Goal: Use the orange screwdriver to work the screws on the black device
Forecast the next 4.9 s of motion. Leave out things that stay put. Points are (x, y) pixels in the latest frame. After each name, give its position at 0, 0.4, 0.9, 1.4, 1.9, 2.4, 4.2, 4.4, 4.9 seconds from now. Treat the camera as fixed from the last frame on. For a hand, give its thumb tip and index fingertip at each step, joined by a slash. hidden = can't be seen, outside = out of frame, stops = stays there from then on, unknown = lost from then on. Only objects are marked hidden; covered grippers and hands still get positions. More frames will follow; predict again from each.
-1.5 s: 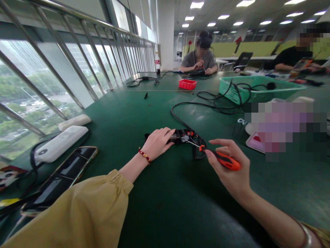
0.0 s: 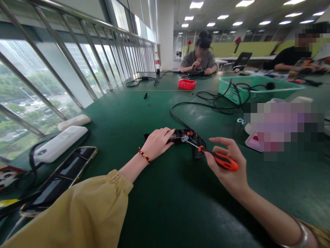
orange and black screwdriver: (218, 158) (218, 154) (225, 157) (223, 155) (223, 145) (225, 151) (222, 145) (223, 149) (221, 152)
left hand: (173, 142)/(174, 131) (173, 142)/(174, 131) (172, 142)/(174, 131) (172, 142)/(174, 132) (172, 142)/(174, 131) (173, 142)/(174, 131) (184, 152)/(185, 149) (173, 137)/(171, 128) (172, 140)/(172, 132)
right hand: (205, 155)/(211, 141) (206, 155)/(213, 143) (211, 152)/(212, 154) (210, 150)/(212, 148) (212, 147)/(224, 134) (211, 146)/(219, 136) (213, 145)/(221, 134) (211, 144)/(218, 135) (209, 147)/(214, 141)

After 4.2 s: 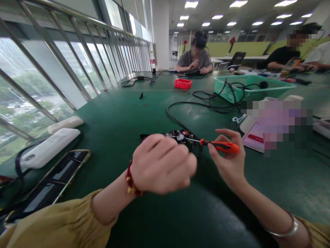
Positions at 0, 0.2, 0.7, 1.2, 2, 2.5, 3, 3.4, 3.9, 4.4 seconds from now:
left hand: (180, 154)/(181, 150) (169, 138)/(167, 128) (168, 141)/(168, 133) stops
right hand: (208, 145)/(217, 134) (207, 145)/(214, 135) (205, 147)/(210, 141) (205, 150)/(217, 133) (207, 146)/(225, 131) (206, 145)/(211, 137) (206, 148)/(223, 130) (205, 147)/(219, 131) (209, 143)/(213, 140) (207, 147)/(218, 134)

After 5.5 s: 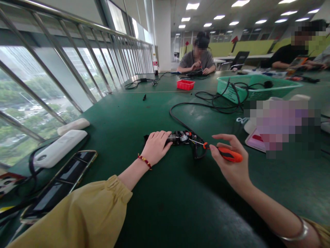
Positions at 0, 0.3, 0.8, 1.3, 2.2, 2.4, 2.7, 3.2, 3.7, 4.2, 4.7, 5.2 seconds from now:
orange and black screwdriver: (221, 151) (192, 178) (194, 183) (194, 182) (208, 150) (207, 149) (206, 148) (207, 149) (205, 154) (204, 153) (203, 153) (202, 155)
black corded device with open casing: (176, 138) (176, 138) (131, 132) (98, 130) (178, 138) (178, 137) (177, 137) (177, 137) (173, 140) stops
left hand: (172, 142)/(171, 134) (171, 143)/(171, 136) (134, 137)/(128, 139) (101, 132)/(90, 129) (176, 142)/(174, 135) (165, 132)/(165, 128) (120, 132)/(121, 128) (176, 162)/(182, 158) (174, 149)/(178, 148) (176, 142)/(181, 140) (180, 143)/(184, 141) (173, 140)/(179, 134)
right hand: (211, 147)/(214, 140) (189, 176)/(187, 178) (190, 185)/(186, 184) (190, 184)/(184, 184) (200, 151)/(201, 147) (200, 151)/(200, 146) (201, 152)/(200, 147) (200, 152)/(201, 149) (197, 157)/(198, 153) (196, 157)/(197, 153) (196, 157)/(197, 153) (195, 160)/(195, 154)

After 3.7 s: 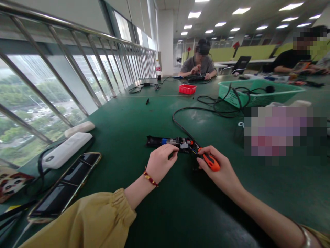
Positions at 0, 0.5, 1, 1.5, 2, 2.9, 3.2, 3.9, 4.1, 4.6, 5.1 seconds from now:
orange and black screwdriver: (207, 158) (206, 157) (205, 157) (204, 159) (205, 159) (204, 158) (218, 150) (224, 150) (225, 150) (223, 151) (226, 163)
left hand: (176, 153)/(180, 152) (178, 146)/(183, 143) (182, 147)/(186, 145) (175, 143)/(181, 137) (172, 156)/(173, 158) (187, 147)/(188, 148) (181, 149)/(184, 142) (179, 151)/(174, 139) stops
right hand: (199, 161)/(200, 157) (198, 161)/(199, 157) (198, 161)/(199, 157) (196, 164)/(197, 158) (197, 163)/(198, 158) (196, 162)/(197, 157) (209, 150)/(210, 144) (215, 152)/(219, 148) (215, 153)/(219, 148) (214, 153)/(218, 149) (216, 159)/(224, 142)

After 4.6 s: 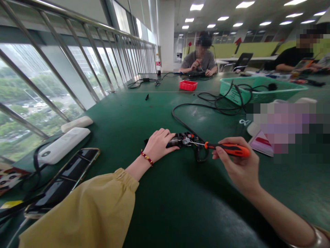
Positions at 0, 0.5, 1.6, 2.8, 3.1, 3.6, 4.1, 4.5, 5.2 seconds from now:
orange and black screwdriver: (225, 148) (228, 160) (226, 161) (224, 165) (225, 161) (206, 161) (216, 161) (213, 160) (208, 163)
black corded device with open casing: (179, 140) (179, 141) (180, 141) (179, 141) (180, 141) (175, 135) stops
left hand: (178, 148)/(175, 136) (179, 148)/(176, 138) (179, 148)/(176, 138) (179, 148)/(175, 138) (179, 148)/(175, 138) (173, 142)/(172, 132) (172, 141)/(172, 131) stops
right hand: (216, 150)/(220, 146) (218, 156)/(227, 139) (213, 162)/(235, 137) (212, 162)/(224, 142) (214, 162)/(228, 139) (202, 168)/(198, 161) (208, 164)/(206, 160) (206, 164)/(204, 160) (202, 165)/(198, 161)

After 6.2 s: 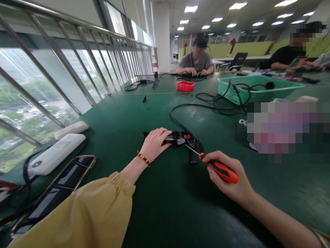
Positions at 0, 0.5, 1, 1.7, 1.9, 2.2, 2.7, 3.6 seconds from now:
orange and black screwdriver: (216, 166) (217, 162) (215, 161) (228, 153) (228, 158) (228, 158) (228, 158) (227, 151)
right hand: (210, 169)/(206, 166) (210, 165)/(207, 161) (207, 163)/(205, 159) (218, 154)/(229, 141) (217, 153)/(224, 143) (220, 155)/(233, 139) (218, 153)/(223, 145) (218, 156)/(236, 137)

